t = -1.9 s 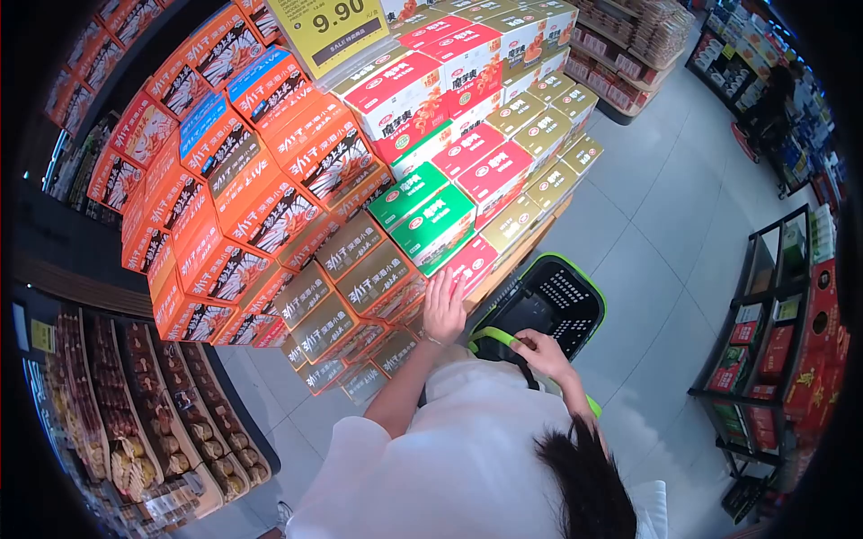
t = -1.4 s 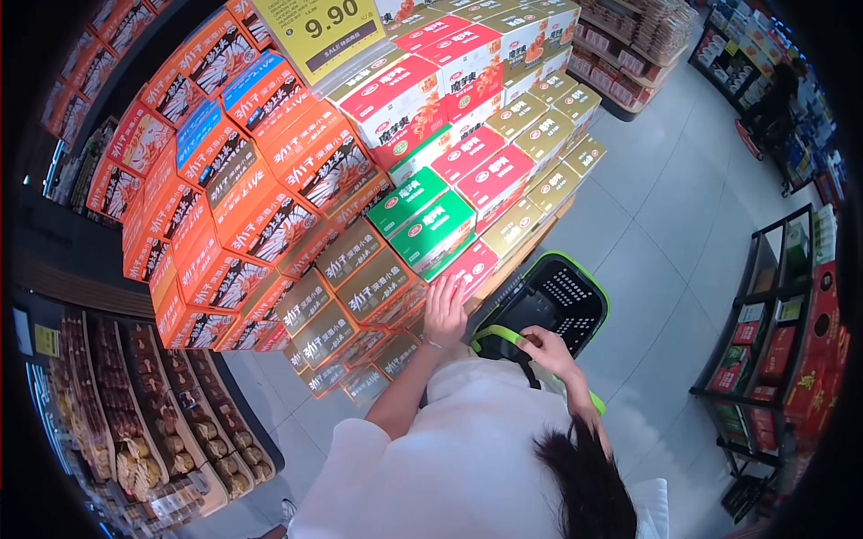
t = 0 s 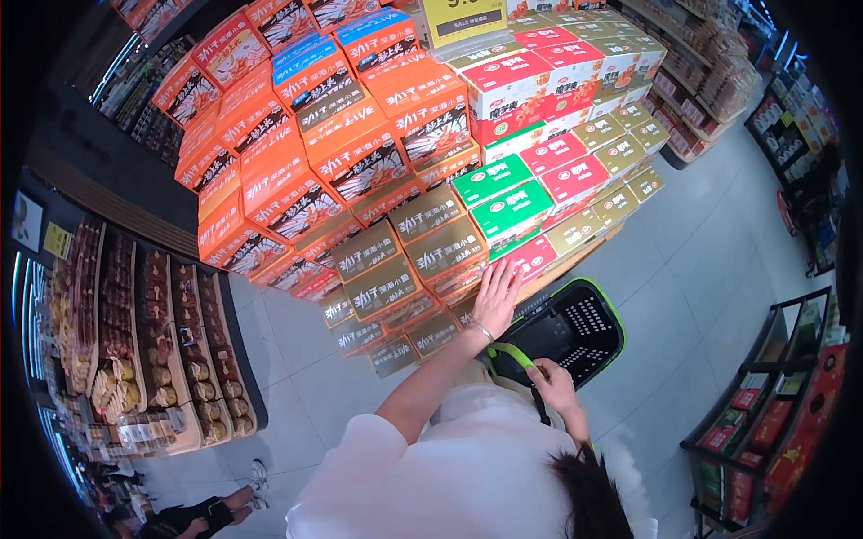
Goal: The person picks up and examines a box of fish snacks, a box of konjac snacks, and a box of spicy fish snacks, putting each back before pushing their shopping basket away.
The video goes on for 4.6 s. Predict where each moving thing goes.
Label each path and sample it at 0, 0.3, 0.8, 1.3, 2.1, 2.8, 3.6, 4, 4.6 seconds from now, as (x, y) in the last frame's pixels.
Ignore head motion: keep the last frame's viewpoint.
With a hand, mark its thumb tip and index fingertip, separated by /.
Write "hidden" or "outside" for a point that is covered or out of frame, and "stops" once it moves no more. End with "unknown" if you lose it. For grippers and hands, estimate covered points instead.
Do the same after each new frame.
orange and brown fish snack twin-pack box: (375, 272) (375, 272) (375, 272) (375, 272) (380, 277) (437, 344) (550, 369) (551, 359) (548, 379)
black shopping basket with green handle: (561, 336) (560, 341) (562, 349) (557, 348) (552, 348) (565, 344) (602, 345) stops
left hand: (510, 304)/(521, 270) (516, 299)/(520, 270) (518, 298)/(522, 271) (428, 324)/(433, 309) (391, 310)/(354, 274) (382, 361)/(366, 316) (521, 350)/(538, 334) (527, 332)/(544, 332) (525, 345)/(544, 353)
right hand: (531, 371)/(536, 367) (520, 376)/(523, 372) (513, 386)/(515, 384) (517, 383)/(518, 381) (523, 374)/(524, 376) (512, 378)/(510, 383) (595, 368)/(571, 360) (583, 372)/(568, 363) (585, 377)/(570, 366)

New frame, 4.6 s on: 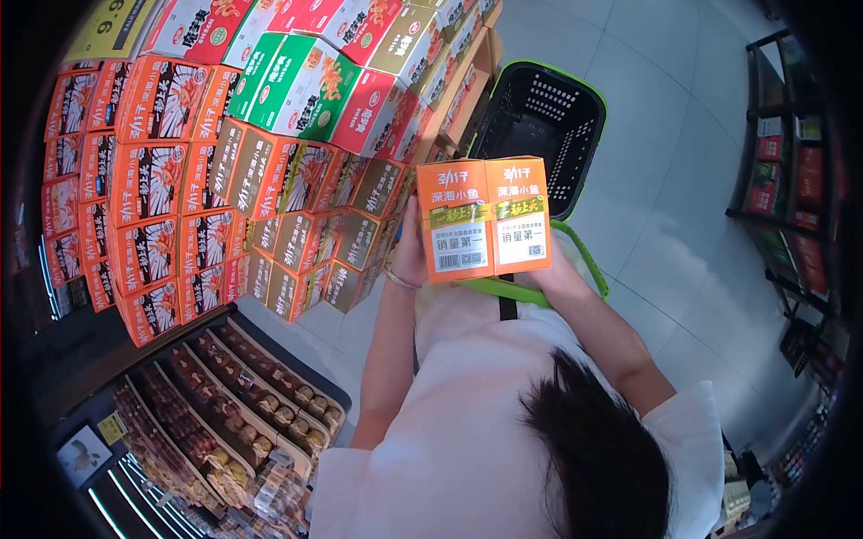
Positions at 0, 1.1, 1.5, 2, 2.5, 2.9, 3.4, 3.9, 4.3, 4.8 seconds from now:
orange and brown fish snack twin-pack box: (483, 220) (459, 227) stops
right hand: (522, 193)/(495, 189) (521, 203)/(496, 206) stops

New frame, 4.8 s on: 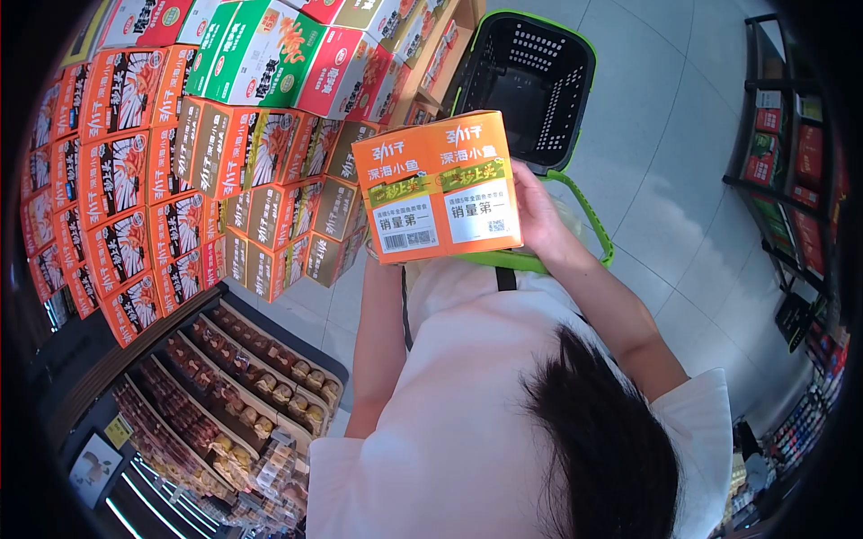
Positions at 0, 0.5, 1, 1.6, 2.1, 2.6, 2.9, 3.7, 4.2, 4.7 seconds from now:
orange and brown fish snack twin-pack box: (438, 186) (438, 181) (443, 177) (471, 178) (477, 194) (474, 192) (428, 196) (221, 249) (225, 222) (218, 225)
left hand: (360, 193)/(395, 168) (361, 189)/(397, 165) (363, 183)/(401, 158) (388, 167)/(432, 154) (392, 184)/(429, 165) (398, 190)/(435, 178) (351, 214)/(383, 190) (232, 277)/(220, 285) (242, 234)/(218, 249) (253, 232)/(221, 248)
right hand: (504, 162)/(478, 162) (505, 161)/(478, 161) (507, 157)/(480, 157) (518, 147)/(486, 145) (519, 161)/(489, 159) (519, 159)/(489, 157) (499, 166)/(467, 173) (489, 172)/(465, 180) (491, 166)/(466, 174) (484, 164)/(460, 173)

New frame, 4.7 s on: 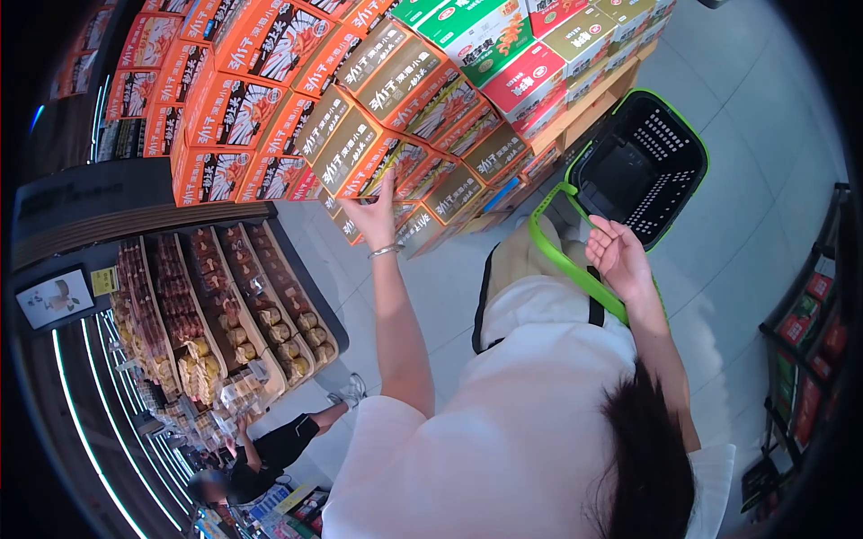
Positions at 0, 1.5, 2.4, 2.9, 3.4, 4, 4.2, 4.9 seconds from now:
left hand: (392, 172)/(347, 170) (320, 175)/(332, 159) (415, 122)/(379, 77) (410, 137)/(368, 88) (374, 166)/(322, 139) (641, 296)/(674, 254) (643, 246)/(662, 198) (651, 274)/(672, 236)
right hand: (614, 222)/(593, 219) (608, 228)/(588, 226) (617, 228)/(599, 226) (615, 224)/(597, 221) (609, 222)/(592, 219) (659, 226)/(623, 202) (670, 233)/(640, 207) (694, 259)/(672, 224)

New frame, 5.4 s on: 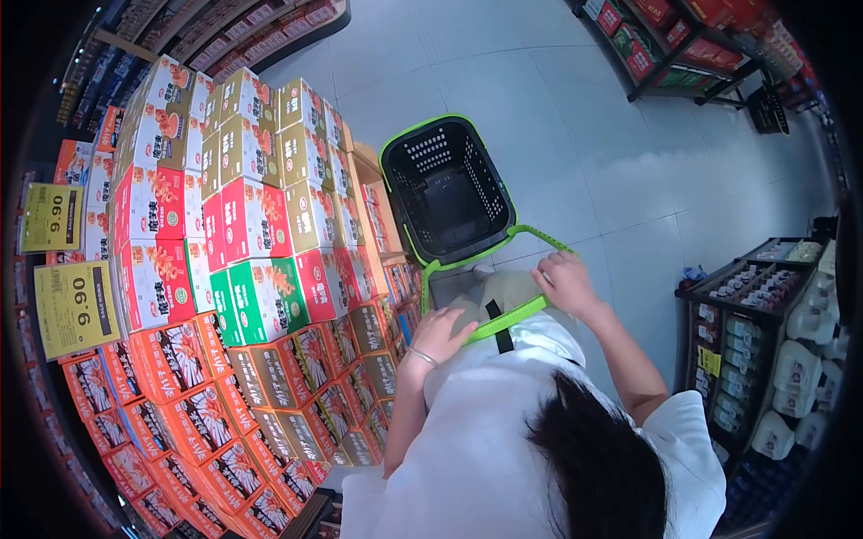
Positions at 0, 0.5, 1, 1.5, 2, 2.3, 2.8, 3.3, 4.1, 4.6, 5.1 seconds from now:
black shopping basket with green handle: (448, 191) (466, 197) (490, 175) (481, 120) (454, 71) (425, 45) (411, 37) (448, 37) (458, 75) (455, 86) (531, 109)
left hand: (475, 327)/(464, 313) (494, 366)/(483, 348) (507, 339)/(508, 327) (508, 295)/(502, 290) (488, 223)/(485, 216) (465, 178)/(461, 173) (467, 166)/(459, 170) (455, 142)/(456, 144) (429, 207)/(426, 203) (416, 230)/(424, 224) (438, 239)/(444, 237)
right hand: (535, 272)/(545, 276) (529, 301)/(545, 319) (539, 306)/(566, 313) (539, 261)/(556, 268) (519, 184)/(536, 193) (487, 136)/(503, 145) (484, 128)/(500, 134) (498, 119)/(501, 114) (514, 176)/(512, 173) (498, 217)/(496, 211) (539, 250)/(536, 245)

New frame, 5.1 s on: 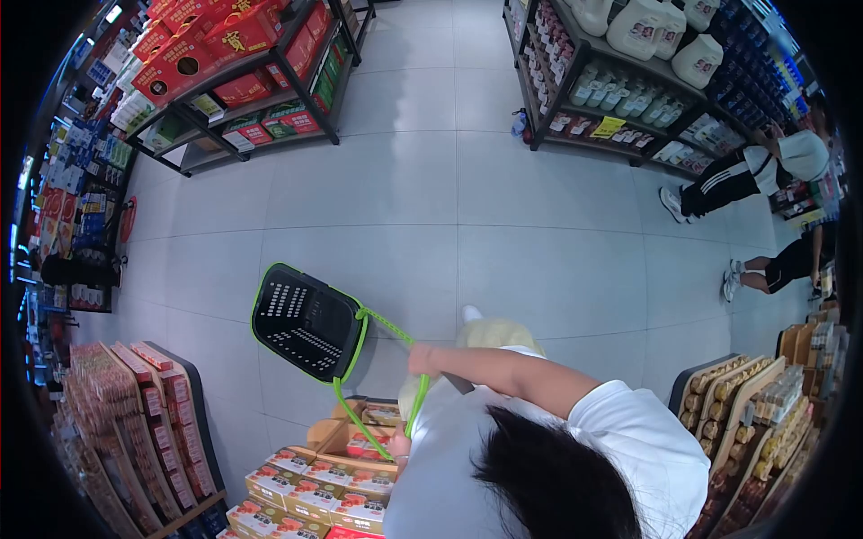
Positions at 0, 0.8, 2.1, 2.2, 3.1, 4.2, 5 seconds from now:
black shopping basket with green handle: (309, 323) (366, 244) (453, 206) (450, 207) (435, 271) (373, 296) (380, 331)
left hand: (403, 431)/(404, 424) (409, 390)/(412, 385) (418, 352)/(413, 337) (414, 353)/(408, 345) (423, 381)/(427, 372) (438, 407)/(430, 405) (492, 404)/(480, 406)
right hand: (433, 370)/(429, 371) (468, 342)/(463, 339) (500, 350)/(503, 345) (503, 349)/(506, 344) (477, 382)/(481, 373) (459, 359)/(454, 355) (489, 357)/(481, 354)

